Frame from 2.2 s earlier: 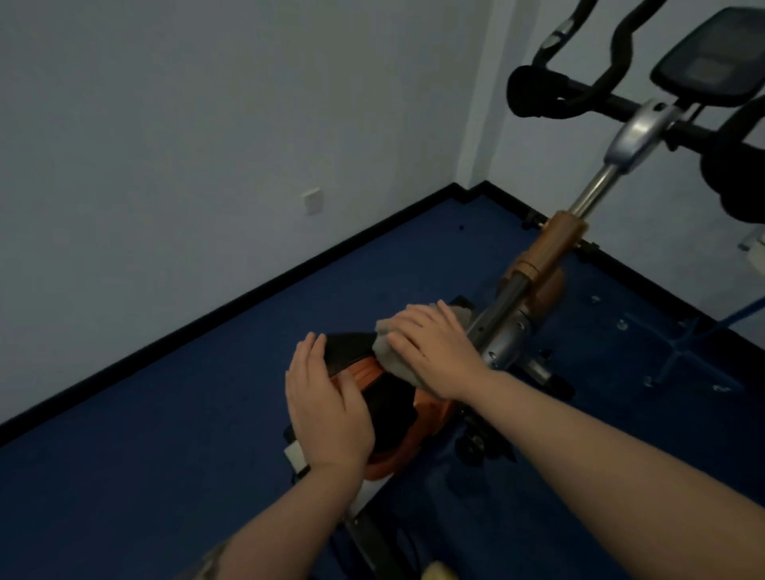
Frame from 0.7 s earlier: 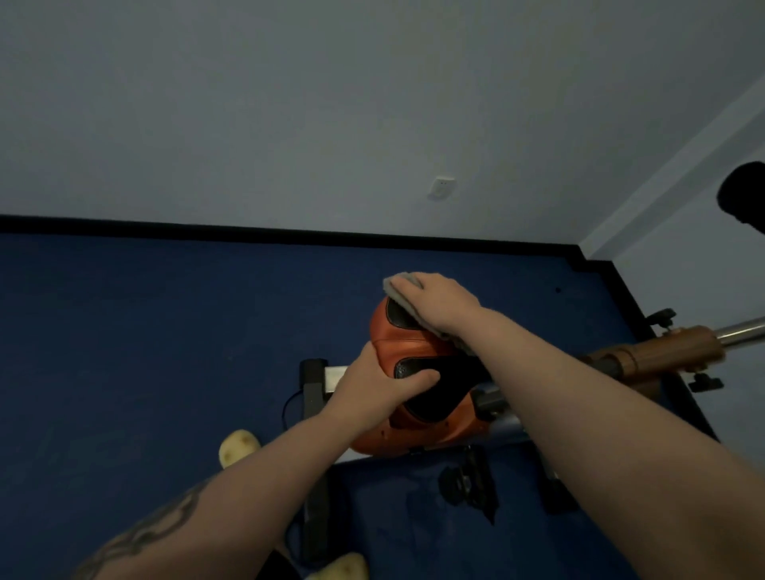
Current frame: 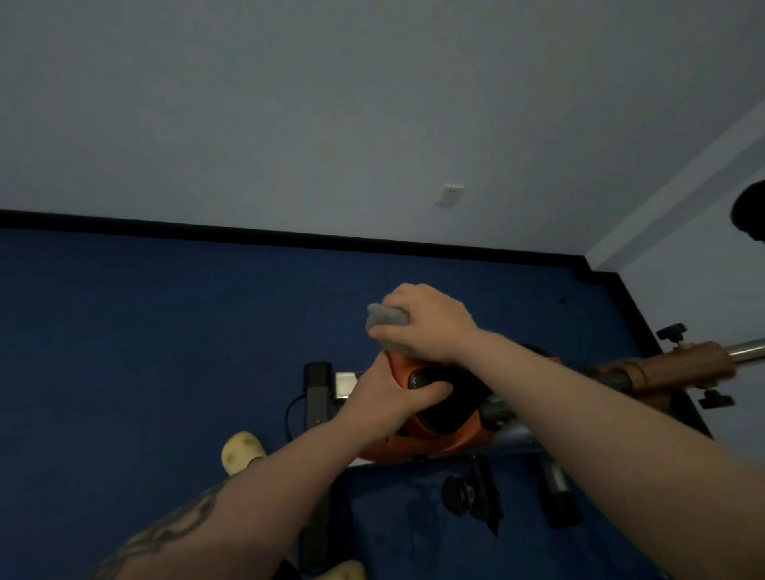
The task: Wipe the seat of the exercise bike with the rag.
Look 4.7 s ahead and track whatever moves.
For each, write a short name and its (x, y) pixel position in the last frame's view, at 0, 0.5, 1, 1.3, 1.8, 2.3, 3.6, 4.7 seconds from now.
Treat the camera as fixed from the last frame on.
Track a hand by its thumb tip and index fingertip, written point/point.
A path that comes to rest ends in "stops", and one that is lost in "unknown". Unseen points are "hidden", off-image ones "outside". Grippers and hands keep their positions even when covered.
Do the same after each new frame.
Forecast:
grey rag: (390, 317) (469, 322) (468, 326) (472, 329) (519, 334) (528, 346) (464, 351) (492, 371)
left hand: (451, 390)/(425, 348) (455, 387)/(405, 301) (450, 384)/(425, 302) (452, 392)/(440, 302) (450, 395)/(478, 315) (443, 387)/(494, 325) (455, 309)/(467, 320) (441, 301)/(458, 313)
right hand: (369, 328)/(387, 326) (460, 305)/(465, 322) (469, 312)/(468, 321) (465, 321)/(465, 332) (521, 328)/(528, 341) (527, 337)/(570, 359) (435, 338)/(477, 344) (499, 357)/(516, 394)

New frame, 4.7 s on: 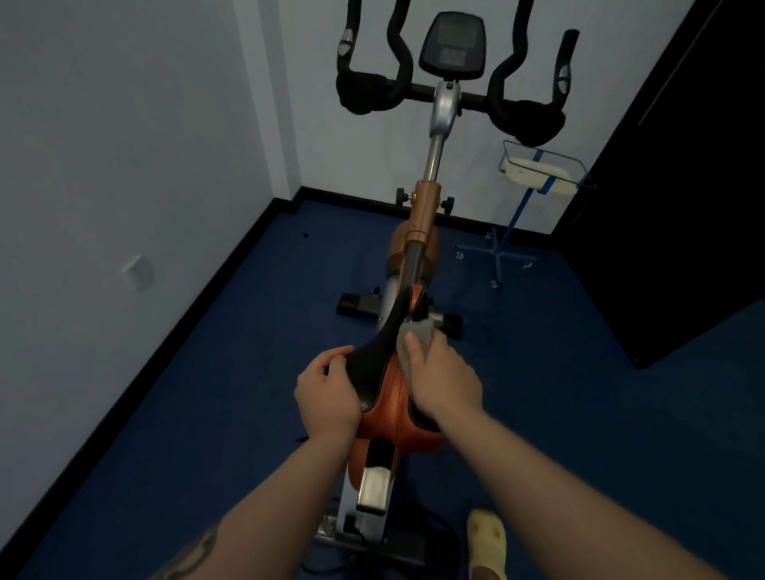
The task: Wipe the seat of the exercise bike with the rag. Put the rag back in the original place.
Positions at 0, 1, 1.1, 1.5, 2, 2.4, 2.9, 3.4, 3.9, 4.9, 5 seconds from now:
grey rag: (414, 342) (432, 419) (471, 434) (658, 543) outside outside outside outside outside (727, 210) (733, 198)
left hand: (333, 357)/(353, 346) (345, 385)/(375, 366) (404, 406)/(402, 370) (603, 513)/(604, 508) (720, 538)/outside (681, 509)/(672, 529) outside/(700, 539) (759, 496)/(757, 484) outside (681, 197)/(686, 191) (676, 187)/(683, 181)
right hand: (411, 332)/(433, 331) (423, 401)/(398, 380) (462, 397)/(430, 391) (666, 467)/(607, 447) (707, 567)/(691, 527) (716, 562)/(682, 551) (764, 550)/(758, 551) outside outside (742, 202)/(738, 201) (738, 192)/(737, 192)

